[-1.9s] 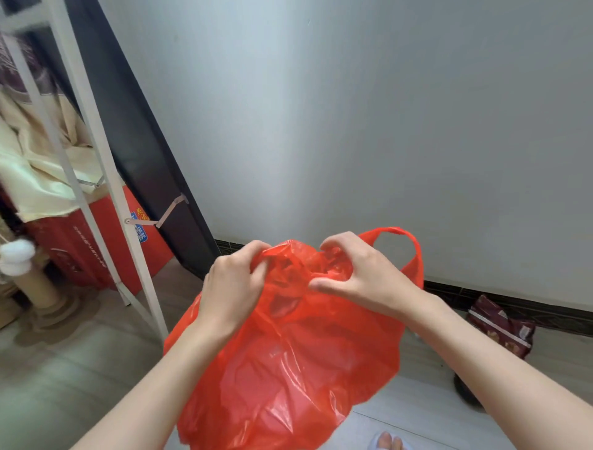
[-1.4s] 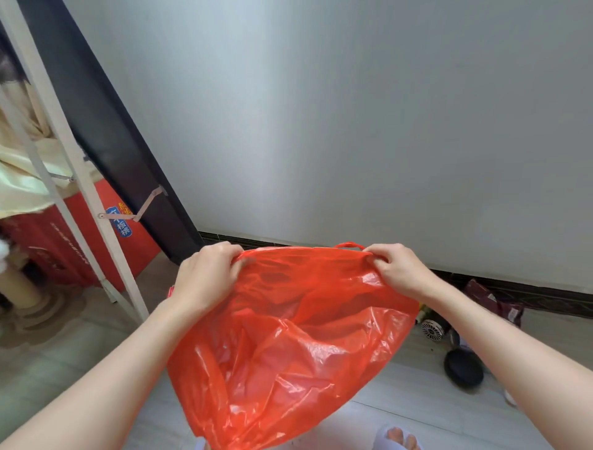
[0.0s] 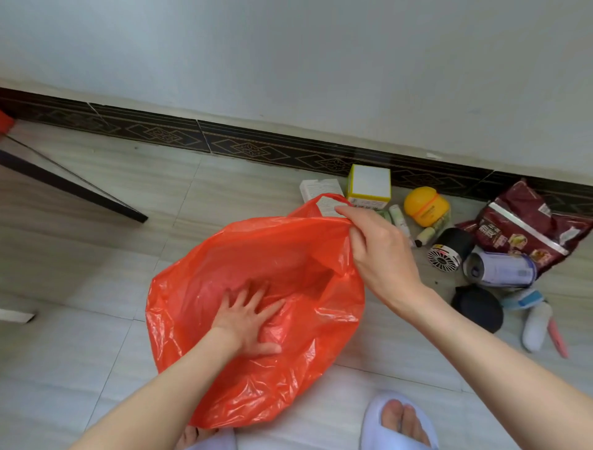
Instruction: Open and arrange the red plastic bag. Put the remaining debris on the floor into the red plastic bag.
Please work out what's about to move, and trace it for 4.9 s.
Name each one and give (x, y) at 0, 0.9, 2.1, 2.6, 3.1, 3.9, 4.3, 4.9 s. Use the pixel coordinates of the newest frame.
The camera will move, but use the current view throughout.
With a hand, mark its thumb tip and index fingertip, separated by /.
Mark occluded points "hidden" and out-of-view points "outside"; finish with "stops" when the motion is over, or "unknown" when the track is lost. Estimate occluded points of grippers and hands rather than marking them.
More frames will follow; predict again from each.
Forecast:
red plastic bag: (259, 315) (280, 317) (280, 317) (280, 317) (280, 317) (254, 300) (244, 294) (212, 278)
flat white and pink box: (326, 193) (326, 193) (324, 200) (360, 240) (277, 325) (222, 280) stops
round black case: (478, 309) (478, 309) (454, 307) (415, 314) (378, 357) (222, 276) stops
left hand: (280, 346)/(285, 296) (342, 372)/(352, 333) (323, 191)/(307, 181) (362, 220)/(361, 182) (279, 345)/(303, 319) (206, 255)/(218, 236) (284, 354)/(304, 339) (271, 335)/(278, 324)
right hand: (355, 226)/(336, 205) (436, 309)/(446, 270) (435, 317)/(457, 277) (400, 321)/(420, 287) (367, 352)/(382, 327) (338, 294)/(346, 288) (341, 291)/(338, 304) (336, 290)/(330, 281)

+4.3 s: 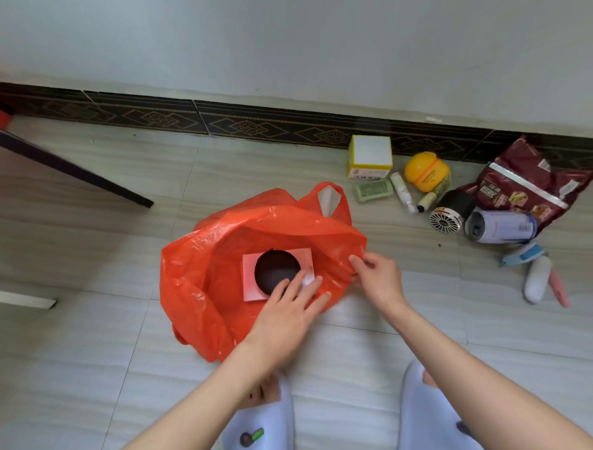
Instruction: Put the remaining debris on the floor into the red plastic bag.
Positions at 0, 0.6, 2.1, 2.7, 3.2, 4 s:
red plastic bag: (255, 269) (223, 254) (239, 250) stops
slim translucent plastic case: (328, 200) (328, 200) (282, 284) (253, 290) (243, 285) (243, 285)
small black and silver fan: (451, 212) (451, 212) (354, 298) (289, 249) (281, 246) (281, 246)
left hand: (298, 316)/(316, 303) (285, 300)/(290, 291) (284, 300)/(281, 285) (234, 301)/(242, 290) (264, 315)/(261, 295) (373, 203)/(383, 175)
right hand: (349, 256)/(347, 269) (344, 255)/(338, 248) (350, 283)/(357, 293) (295, 247)/(291, 246) (318, 266)/(318, 255) (491, 231)/(483, 200)

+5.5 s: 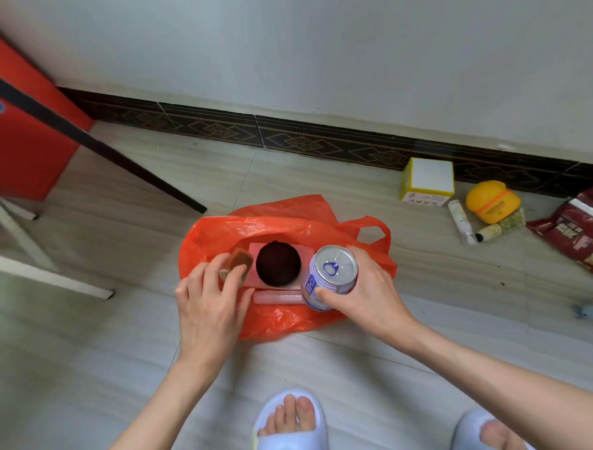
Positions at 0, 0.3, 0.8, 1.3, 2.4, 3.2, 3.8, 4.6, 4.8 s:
red plastic bag: (285, 264) (276, 268) (290, 266) (288, 260) (294, 246) stops
lavender drink can: (329, 276) (308, 230) (299, 220) (301, 217) (311, 216) stops
yellow and white box: (428, 181) (428, 181) (428, 181) (428, 181) (428, 180) (385, 176) (268, 211) (260, 216) (260, 216)
small white spray bottle: (461, 222) (461, 222) (461, 222) (461, 222) (455, 217) (435, 214) (339, 235) hidden hidden
left hand: (244, 288)/(239, 269) (201, 267)/(198, 226) (260, 218)/(259, 209) (257, 194)/(255, 192) (420, 197)/(425, 162) (394, 190)/(373, 169) (279, 226)/(262, 213) (381, 242)/(388, 220) (426, 236)/(439, 211)
right hand: (315, 291)/(330, 261) (293, 244)/(314, 212) (288, 234)/(302, 210) (297, 233)/(305, 198) (455, 258)/(465, 240) (441, 213)/(444, 208) (345, 232)/(342, 226) (441, 250)/(443, 233) (507, 242)/(514, 229)

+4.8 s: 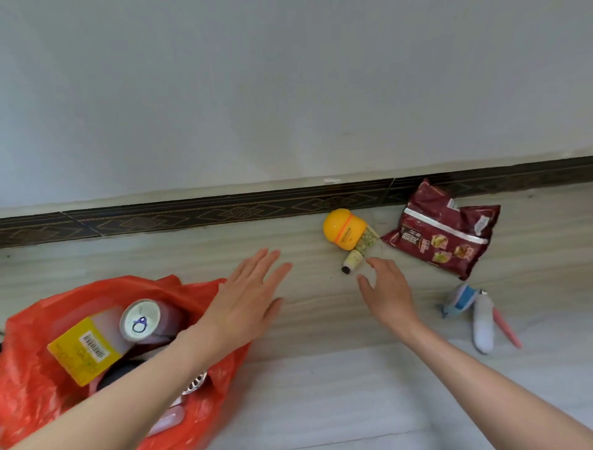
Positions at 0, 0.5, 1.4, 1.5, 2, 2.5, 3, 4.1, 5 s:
round yellow container: (344, 229) (348, 228) (135, 297) (94, 320) (120, 347) (134, 364) (132, 306) hidden (137, 309)
cream tube with black cap: (359, 251) (363, 244) (210, 302) (170, 322) (164, 330) (191, 321) stops
small blue and white container: (459, 300) (459, 300) (459, 300) (459, 300) (459, 300) (459, 300) (459, 300) (459, 300) (275, 302)
white and pink nail clipper: (485, 323) (485, 323) (485, 323) hidden hidden hidden hidden (484, 318) (356, 315)
left hand: (277, 300)/(285, 267) (339, 241)/(353, 207) (152, 319)/(130, 263) (101, 340)/(93, 278) (128, 370)/(119, 313) (142, 389)/(128, 336) (137, 328)/(118, 281) (445, 316)/(437, 277) (277, 307)/(275, 293)
right hand: (360, 273)/(365, 255) (355, 258)/(370, 246) (223, 305)/(214, 288) (178, 323)/(172, 304) (157, 330)/(152, 322) (193, 334)/(184, 327) (202, 326)/(194, 310) (482, 326)/(499, 306) (358, 335)/(350, 301)

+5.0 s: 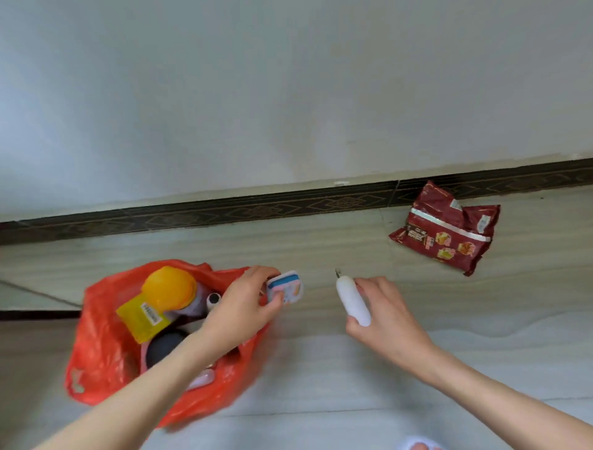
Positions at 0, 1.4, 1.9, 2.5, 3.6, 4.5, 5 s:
red plastic bag: (162, 343) (162, 343) (162, 343) (162, 343) (212, 338) (190, 333) (190, 333)
small blue and white container: (284, 287) (149, 341) (149, 341) (149, 341) hidden hidden hidden
white and pink nail clipper: (353, 299) (188, 334) stops
maroon snack bag: (448, 229) (448, 229) (436, 228) (414, 254) (61, 355) (8, 372) (8, 372)
left hand: (284, 288)/(283, 276) (252, 351)/(251, 313) (335, 328)/(333, 273) (332, 312)/(332, 277) (25, 392)/(27, 384) (149, 352)/(146, 311) (336, 343)/(334, 281)
right hand: (353, 314)/(348, 286) (336, 320)/(332, 292) (423, 226)/(451, 190) (420, 231)/(428, 225) (95, 315)/(107, 304) (226, 309)/(219, 283) (445, 240)/(459, 237)

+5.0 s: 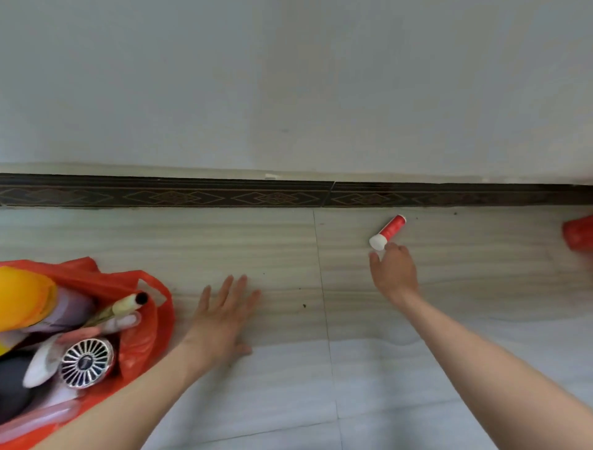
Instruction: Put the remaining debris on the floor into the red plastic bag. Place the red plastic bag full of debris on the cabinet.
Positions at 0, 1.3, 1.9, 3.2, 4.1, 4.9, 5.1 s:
red plastic bag: (79, 343) (79, 343) (102, 329) (31, 371) hidden hidden hidden
red tube with white cap: (388, 232) (77, 355) outside stops
left hand: (251, 359)/(257, 287) outside outside unknown
right hand: (374, 252)/(387, 249) (75, 349)/(80, 345) (74, 335)/(63, 327) outside unknown

